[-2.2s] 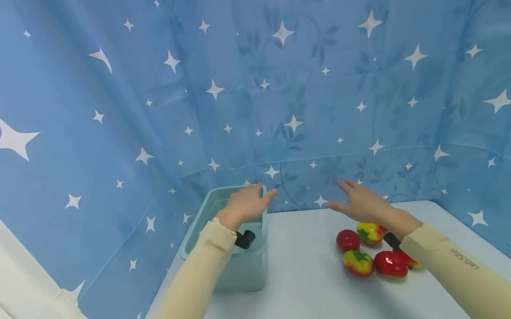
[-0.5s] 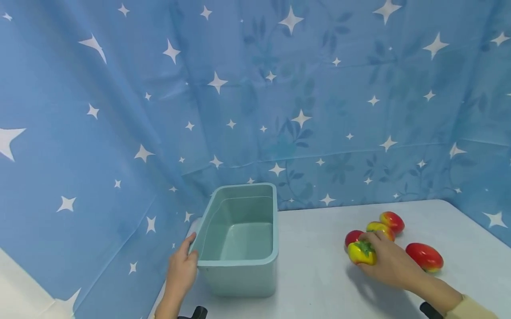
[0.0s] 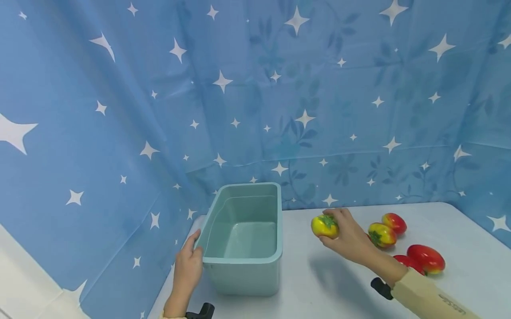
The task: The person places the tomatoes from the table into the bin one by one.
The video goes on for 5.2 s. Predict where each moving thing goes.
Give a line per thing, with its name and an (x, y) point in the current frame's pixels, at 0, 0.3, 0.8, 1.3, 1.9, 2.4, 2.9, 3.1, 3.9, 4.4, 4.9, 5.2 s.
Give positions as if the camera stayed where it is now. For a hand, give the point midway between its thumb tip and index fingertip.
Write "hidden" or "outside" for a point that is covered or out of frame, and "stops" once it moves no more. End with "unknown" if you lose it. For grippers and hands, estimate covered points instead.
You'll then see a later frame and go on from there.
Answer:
yellow-red tomato with green stem: (325, 227) (306, 214) (281, 210) (258, 222) (252, 243) (256, 256) hidden hidden hidden hidden hidden hidden
small dark red tomato: (359, 242) (359, 242) (359, 242) (359, 242) (359, 242) (359, 242) (359, 242) (359, 242) (355, 240) (351, 234) (337, 224) (325, 220)
right hand: (327, 227) (308, 214) (281, 209) (257, 224) (251, 243) (265, 234) (318, 224) (338, 224) (357, 246) (353, 239) (339, 226) (326, 222)

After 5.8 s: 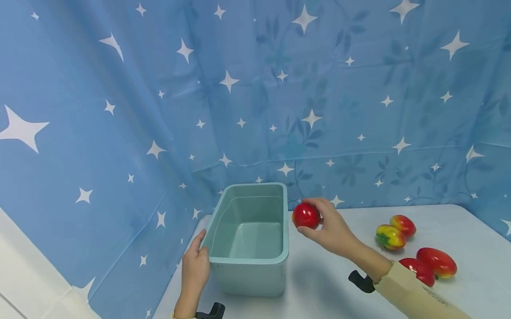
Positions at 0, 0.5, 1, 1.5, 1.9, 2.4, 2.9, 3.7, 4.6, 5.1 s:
small dark red tomato: (306, 216) (280, 220) (264, 233) (264, 250) (259, 226) stops
yellow-red tomato with green stem: (390, 237) (390, 237) (390, 237) (390, 237) (390, 237) (390, 237) (390, 237) (388, 236) (359, 218) (321, 199)
right hand: (305, 219) (277, 222) (261, 237) (258, 241) (272, 228) (332, 211) (381, 215) (388, 239) (357, 217) (317, 198)

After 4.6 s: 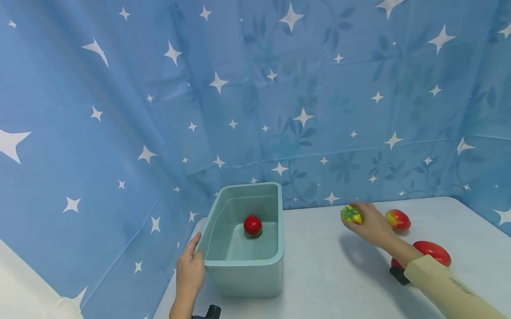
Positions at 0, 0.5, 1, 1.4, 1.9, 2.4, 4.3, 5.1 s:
yellow-red tomato with green stem: (352, 215) (314, 198) (269, 213) (254, 226) (257, 248) (270, 229) stops
red tomato with yellow top: (398, 221) (398, 221) (398, 221) (398, 221) (398, 221) (398, 221) (392, 220) (376, 202)
right hand: (351, 214) (311, 197) (265, 213) (251, 226) (251, 232) (289, 197) (400, 223) (379, 204)

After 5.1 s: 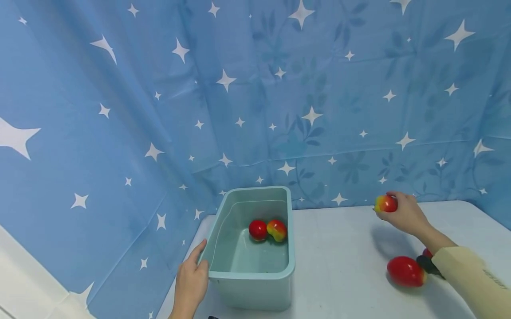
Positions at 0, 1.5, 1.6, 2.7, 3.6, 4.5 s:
red tomato with yellow top: (386, 205) (300, 210) (293, 211) (263, 259) (260, 255) (260, 255)
right hand: (389, 207) (299, 211) (292, 213) (261, 235) (328, 223) (400, 251)

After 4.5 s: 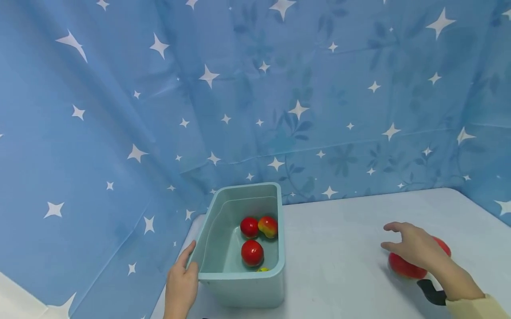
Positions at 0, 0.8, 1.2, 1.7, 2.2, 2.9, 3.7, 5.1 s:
large red-yellow tomato: (407, 266) (404, 262) (402, 263) (392, 251) (381, 239) (369, 227) (339, 221) (276, 204)
right hand: (389, 241) (397, 263) (397, 267) (390, 253) (383, 237) (373, 228) (342, 219) (277, 203)

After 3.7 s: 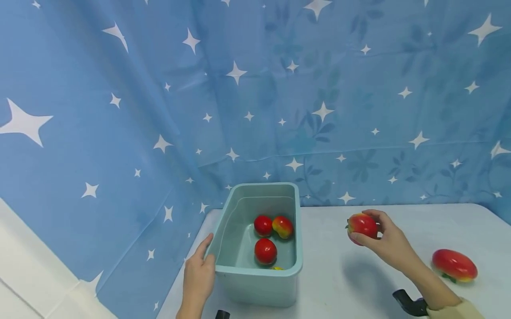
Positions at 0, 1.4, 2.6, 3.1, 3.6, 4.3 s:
large red-yellow tomato: (363, 227) (298, 204) (284, 247) (284, 252) stops
right hand: (363, 226) (298, 204) (281, 223) (325, 213) (366, 215) (410, 218)

